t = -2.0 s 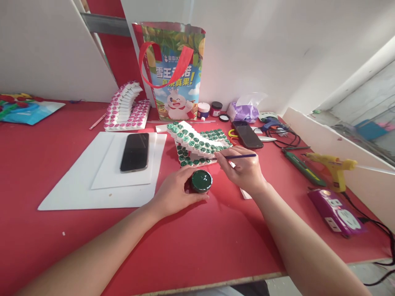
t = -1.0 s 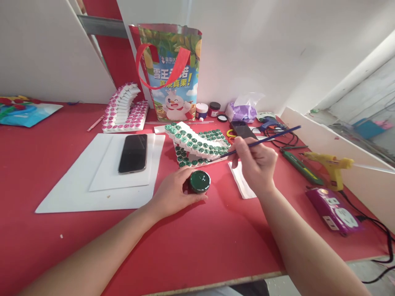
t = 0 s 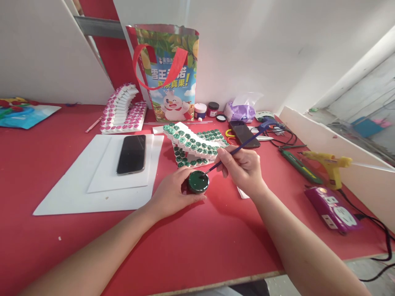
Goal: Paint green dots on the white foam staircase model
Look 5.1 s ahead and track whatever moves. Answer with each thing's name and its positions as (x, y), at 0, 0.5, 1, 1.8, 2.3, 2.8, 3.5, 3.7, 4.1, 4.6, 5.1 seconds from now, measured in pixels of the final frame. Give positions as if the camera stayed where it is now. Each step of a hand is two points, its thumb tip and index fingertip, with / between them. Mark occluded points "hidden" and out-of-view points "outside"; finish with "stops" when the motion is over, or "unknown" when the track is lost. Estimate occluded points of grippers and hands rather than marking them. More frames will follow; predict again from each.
blue paintbrush: (236, 150) (251, 142) (244, 146) (235, 151) stops
right hand: (219, 150)/(219, 168) (236, 136)/(231, 154) (224, 144)/(226, 163) (219, 148)/(221, 165) stops

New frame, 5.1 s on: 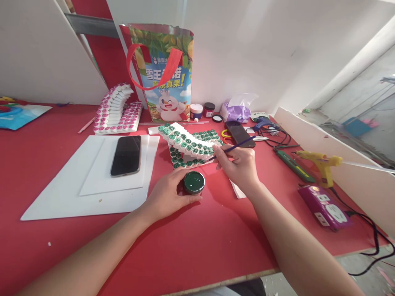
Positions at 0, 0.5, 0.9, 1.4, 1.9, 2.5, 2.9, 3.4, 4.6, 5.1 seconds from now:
blue paintbrush: (230, 149) (227, 151) (226, 152) (230, 149) (230, 149) (233, 148) (234, 147) (233, 147) (252, 149) (244, 159)
right hand: (214, 146)/(217, 164) (210, 149)/(213, 166) (210, 149)/(213, 167) (214, 146)/(218, 163) (214, 146)/(217, 163) (216, 145)/(218, 161) (217, 143)/(219, 161) (215, 144)/(217, 160) (234, 144)/(239, 153) (227, 158)/(225, 172)

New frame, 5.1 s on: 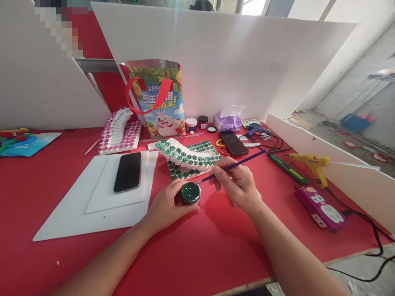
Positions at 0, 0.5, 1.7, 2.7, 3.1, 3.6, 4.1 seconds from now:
blue paintbrush: (230, 167) (222, 170) (225, 171) (227, 171) (232, 173) (232, 196) (228, 192)
right hand: (214, 167)/(214, 180) (206, 171)/(209, 183) (209, 169)/(208, 174) (209, 168)/(209, 173) (210, 172)/(210, 172) (213, 183)/(208, 184) (215, 181)/(210, 183)

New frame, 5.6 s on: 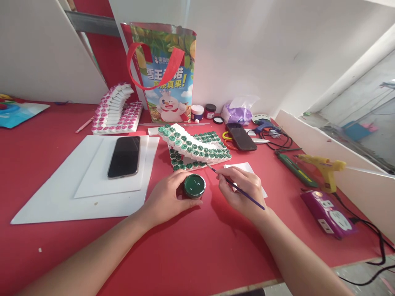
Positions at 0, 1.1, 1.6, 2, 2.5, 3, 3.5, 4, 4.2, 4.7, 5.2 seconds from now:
blue paintbrush: (235, 187) (236, 186) (235, 187) (234, 186) (234, 186) (236, 186) (233, 185) (234, 185) (244, 186) (258, 173) (249, 164)
left hand: (204, 200)/(198, 178) (205, 200)/(198, 180) (205, 199)/(198, 179) (205, 199)/(199, 179) (204, 200)/(199, 180) (204, 200)/(199, 178) (204, 200)/(199, 177) (204, 200)/(200, 178) (205, 200)/(198, 178) (195, 189)/(183, 178) (127, 119)/(148, 133)
right hand: (222, 176)/(216, 176) (222, 175)/(216, 177) (220, 175)/(213, 178) (219, 175)/(213, 178) (220, 175)/(215, 177) (220, 174)/(214, 176) (218, 174)/(211, 176) (219, 174)/(212, 177) (226, 173)/(219, 176) (250, 162)/(239, 161) (243, 160)/(236, 157)

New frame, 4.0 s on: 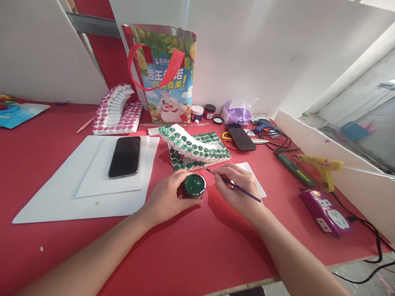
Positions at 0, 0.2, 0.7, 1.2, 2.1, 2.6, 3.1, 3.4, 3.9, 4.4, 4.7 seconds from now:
blue paintbrush: (233, 185) (244, 186) (257, 173) (249, 164) (239, 162) (235, 163) (229, 157) (253, 163) (273, 146) (263, 156) (247, 162)
left hand: (204, 200)/(200, 177) (205, 200)/(198, 178) (195, 188)/(184, 178) (128, 120)/(148, 133) (148, 120)/(163, 138) (154, 135)/(156, 143) (158, 140)/(160, 150) (163, 154)/(163, 158) (198, 198)/(180, 179) (208, 195)/(195, 179) (208, 195)/(197, 179)
right hand: (219, 174)/(212, 177) (225, 173)/(219, 176) (250, 162)/(238, 161) (242, 160)/(235, 157) (232, 167)/(226, 159) (228, 170)/(224, 165) (225, 164)/(222, 157) (244, 158)/(239, 154) (266, 131)/(253, 146) (237, 154)/(237, 159) (235, 159)/(229, 160)

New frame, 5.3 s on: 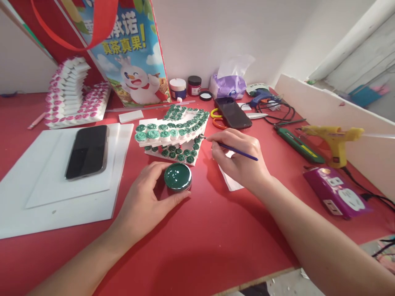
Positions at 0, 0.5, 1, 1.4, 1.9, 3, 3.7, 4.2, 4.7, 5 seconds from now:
blue paintbrush: (229, 148) (229, 148) (234, 141) (229, 143) (231, 140) (238, 136) (240, 134) (237, 137) (231, 140) (233, 139)
right hand: (217, 143)/(208, 147) (218, 143)/(208, 146) (218, 140)/(212, 140) (216, 139)/(213, 146) (215, 138)/(212, 145) (222, 134)/(220, 142) (225, 131)/(221, 138) (221, 132)/(218, 140) (217, 137)/(212, 142) (218, 135)/(214, 141)

